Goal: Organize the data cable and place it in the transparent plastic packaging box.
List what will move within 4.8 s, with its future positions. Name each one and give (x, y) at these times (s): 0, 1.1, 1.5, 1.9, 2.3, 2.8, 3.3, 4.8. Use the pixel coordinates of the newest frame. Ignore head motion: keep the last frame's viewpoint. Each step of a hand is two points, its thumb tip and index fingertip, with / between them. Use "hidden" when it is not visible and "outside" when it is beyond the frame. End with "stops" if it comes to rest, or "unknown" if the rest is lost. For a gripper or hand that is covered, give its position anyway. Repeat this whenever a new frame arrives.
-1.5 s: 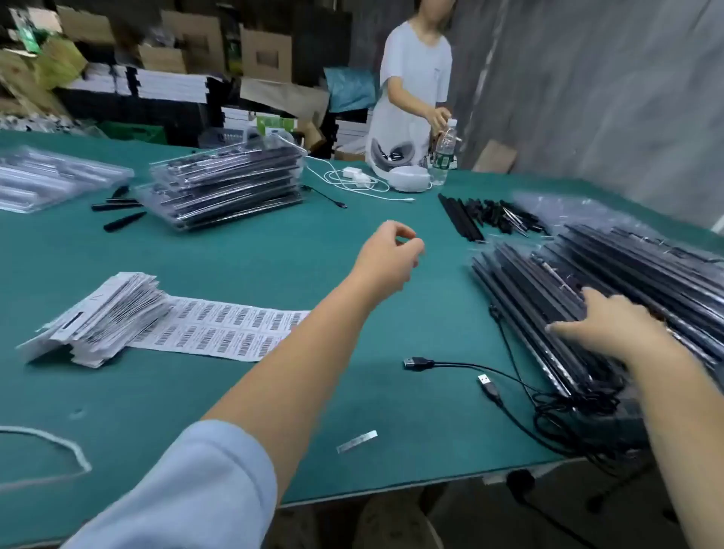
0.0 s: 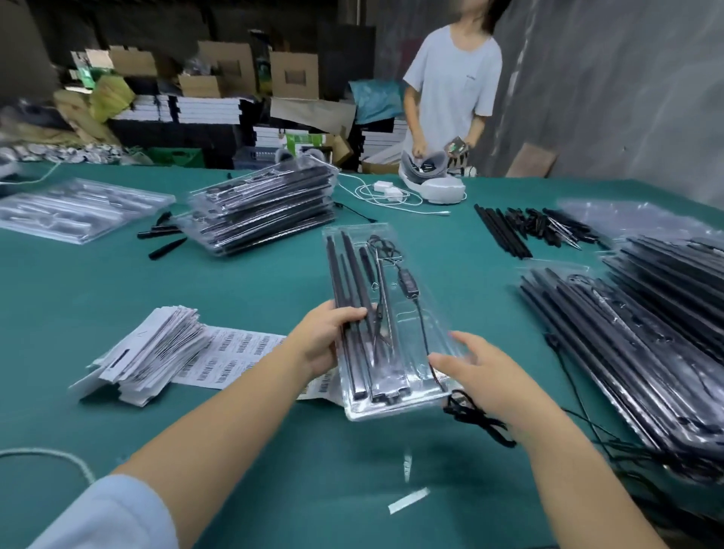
clear plastic blister box with black light bars: (381, 320) (371, 331) stops
black USB cable: (475, 415) (428, 436) (435, 448) (438, 440) (426, 428) (414, 382) (425, 378) (390, 382)
left hand: (366, 314)/(373, 307) (386, 375)/(388, 331) (388, 377)/(391, 337) (388, 376)/(390, 338) (391, 378)/(409, 367) (405, 344)/(414, 345) (432, 382)/(447, 354) (412, 335)/(390, 362)
right hand: (428, 349)/(445, 323) (401, 370)/(412, 353) (496, 459)/(498, 424) (549, 404)/(542, 400) (459, 324)/(444, 326) (438, 320)/(430, 311) (423, 336)/(427, 311) (405, 380)/(392, 374)

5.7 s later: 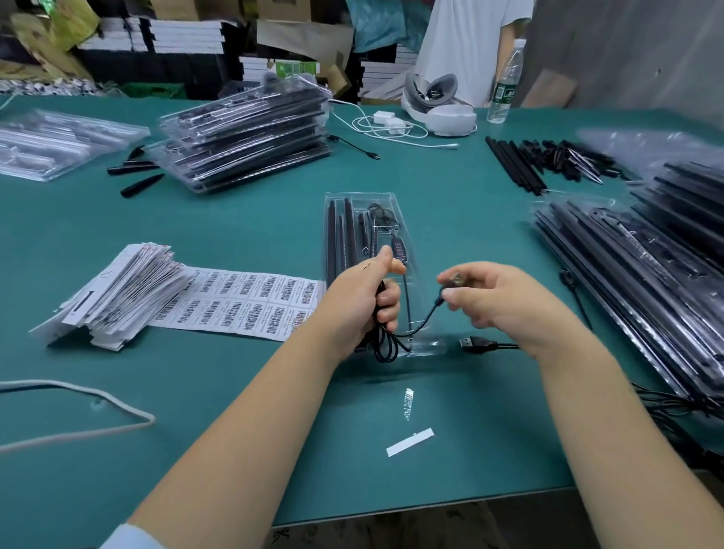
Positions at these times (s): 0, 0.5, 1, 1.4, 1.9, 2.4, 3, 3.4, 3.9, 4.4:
clear plastic blister box with black light bars: (369, 269) (369, 269) (369, 269) (369, 269) (375, 279) (362, 302) (355, 305) stops
black USB cable: (387, 328) (392, 324) (390, 335) (410, 323) (490, 332) (527, 257) (472, 266) (457, 322) (467, 320) (445, 283)
left hand: (389, 246)/(403, 273) (421, 264)/(397, 270) (386, 259)/(408, 255) (410, 267)/(433, 264) (426, 387)/(435, 299) (401, 405)/(414, 341) (454, 330)/(445, 327) (446, 334)/(470, 273) (458, 316)/(437, 326) (443, 284)/(436, 310)
right hand: (440, 295)/(434, 283) (403, 294)/(393, 289) (384, 337)/(383, 299) (397, 335)/(403, 337) (450, 321)/(469, 330) (500, 242)/(511, 250) (451, 274)/(444, 270) (439, 323)/(449, 335) (444, 308)/(437, 314) (450, 233)/(449, 250)

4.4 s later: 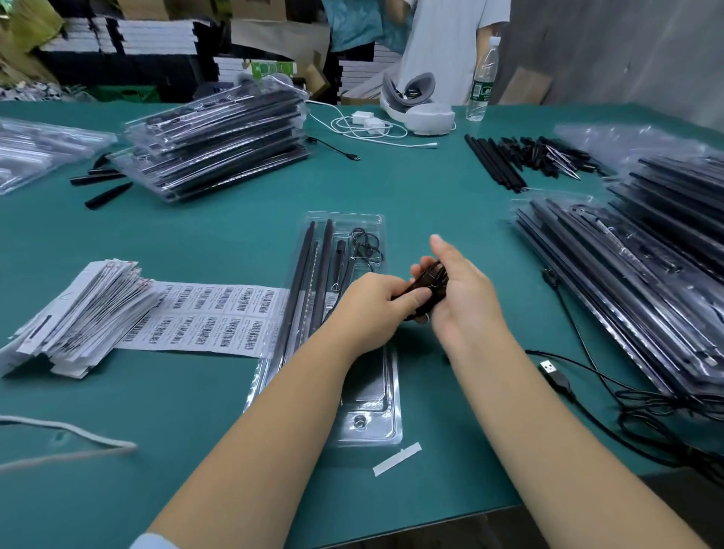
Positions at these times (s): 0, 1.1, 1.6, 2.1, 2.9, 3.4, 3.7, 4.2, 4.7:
black USB cable: (428, 289) (419, 314) (411, 313) (405, 317) (399, 325) (397, 335) (377, 339) (377, 350) (384, 357)
left hand: (426, 290)/(420, 317) (407, 396)/(396, 311) (401, 385)/(392, 304) (407, 390)/(394, 307) (412, 425)/(380, 353) (418, 421)/(385, 349) (405, 376)/(391, 305) (390, 423)/(377, 318) (387, 417)/(374, 324)
right hand: (431, 238)/(431, 255) (449, 262)/(445, 280) (439, 265)/(439, 282) (418, 267)/(414, 286) (406, 283)/(415, 311) (401, 346)/(414, 329) (390, 347)/(398, 361) (379, 364)/(387, 355) (397, 393)/(410, 332)

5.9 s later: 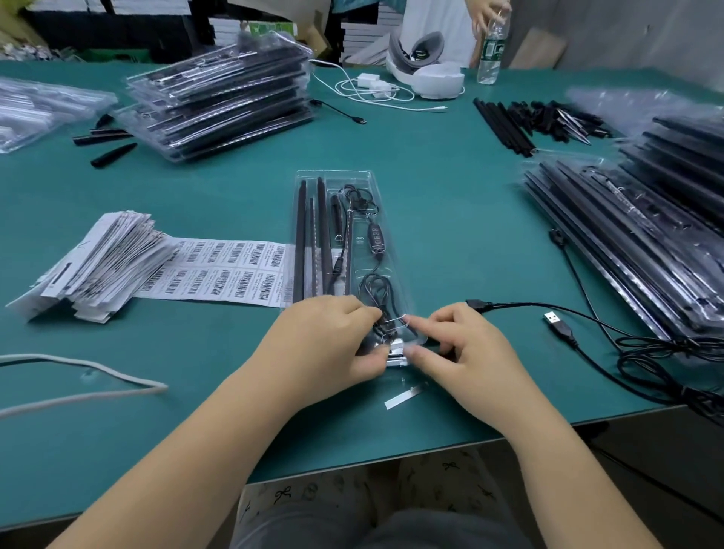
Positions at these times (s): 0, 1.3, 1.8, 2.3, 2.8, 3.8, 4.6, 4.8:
black USB cable: (381, 301) (420, 291) (418, 260) (393, 266) (392, 269) (390, 262) (401, 262) (400, 261)
left hand: (386, 349)/(370, 329) (364, 380)/(355, 340) (424, 268)/(393, 281) (400, 249)/(407, 272) (391, 240)/(401, 274) (395, 229)/(415, 236) (400, 388)/(371, 269) (402, 361)/(366, 315)
right hand: (401, 343)/(398, 309) (438, 281)/(436, 294) (417, 260)/(415, 265) (416, 247)/(406, 233) (400, 260)/(393, 233) (381, 274)/(380, 267) (386, 269)/(387, 274) (387, 269)/(387, 269)

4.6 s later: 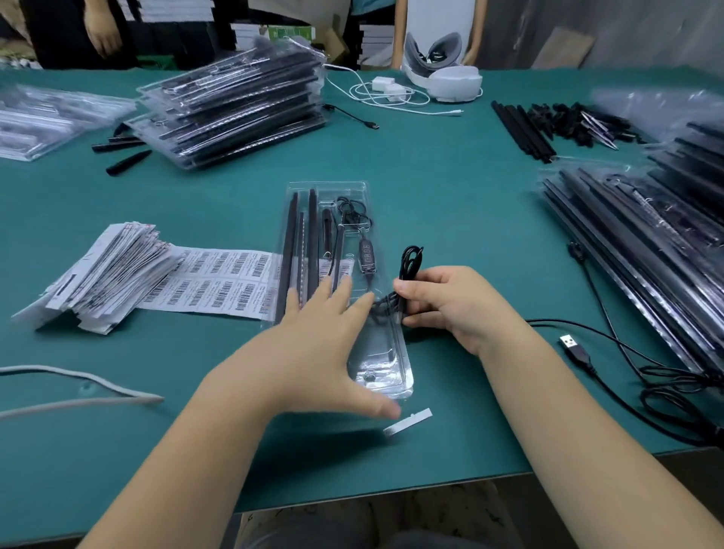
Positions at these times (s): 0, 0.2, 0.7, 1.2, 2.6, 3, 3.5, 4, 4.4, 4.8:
black USB cable: (405, 280) (405, 278) (402, 279) (397, 316) (372, 327) (370, 320) (367, 325) stops
left hand: (399, 417)/(375, 285) (400, 391)/(367, 335) (382, 341)/(373, 313) (380, 338)/(373, 312) (385, 364)/(368, 330) (385, 376)/(372, 340) (383, 368)/(365, 335) (388, 372)/(372, 339) (390, 391)/(383, 350) (345, 320)/(358, 311)
right hand: (390, 285)/(391, 290) (391, 285)/(391, 285) (383, 282)/(387, 280) (387, 330)/(384, 311) (392, 360)/(384, 327) (381, 353)/(401, 312) (401, 351)/(403, 342) (383, 356)/(397, 305) (397, 388)/(385, 329) (389, 401)/(383, 330)

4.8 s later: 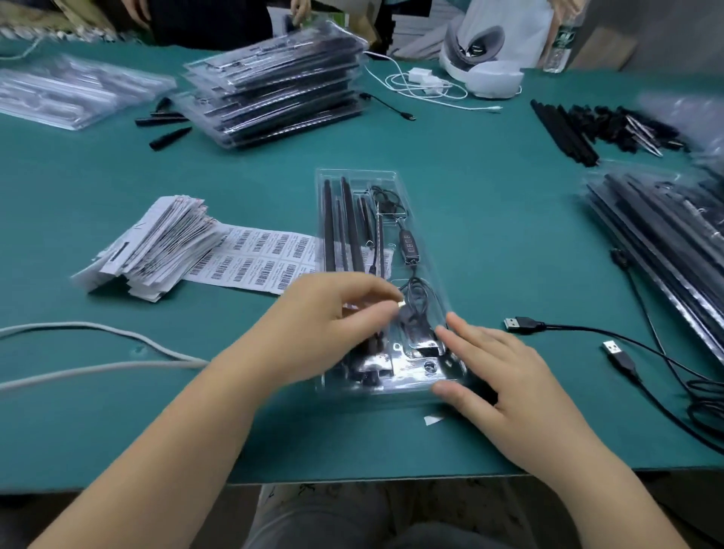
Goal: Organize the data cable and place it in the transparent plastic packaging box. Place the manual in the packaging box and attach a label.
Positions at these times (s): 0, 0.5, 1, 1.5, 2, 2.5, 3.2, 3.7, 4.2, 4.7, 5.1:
small white folded manual: hidden hidden (195, 215) (405, 264) (441, 303) (482, 296) (431, 322) (425, 322) (423, 325) (426, 312) (434, 315)
left hand: (399, 306)/(409, 299) (146, 239)/(146, 245) (172, 232)/(179, 238) (401, 258)/(402, 251) (438, 297)/(438, 289) (462, 388)/(427, 343) (434, 348)/(421, 320) (417, 378)/(403, 325) (441, 378)/(428, 316) (426, 338)/(438, 314) (428, 351)/(438, 319)
right hand: (437, 390)/(429, 321) (433, 390)/(430, 325) (425, 389)/(431, 324) (448, 352)/(425, 330) (446, 321)/(449, 305) (489, 309)/(481, 298) (442, 323)/(457, 320) (445, 325)/(433, 309) (445, 372)/(430, 318) (445, 346)/(441, 313) (447, 355)/(460, 308)

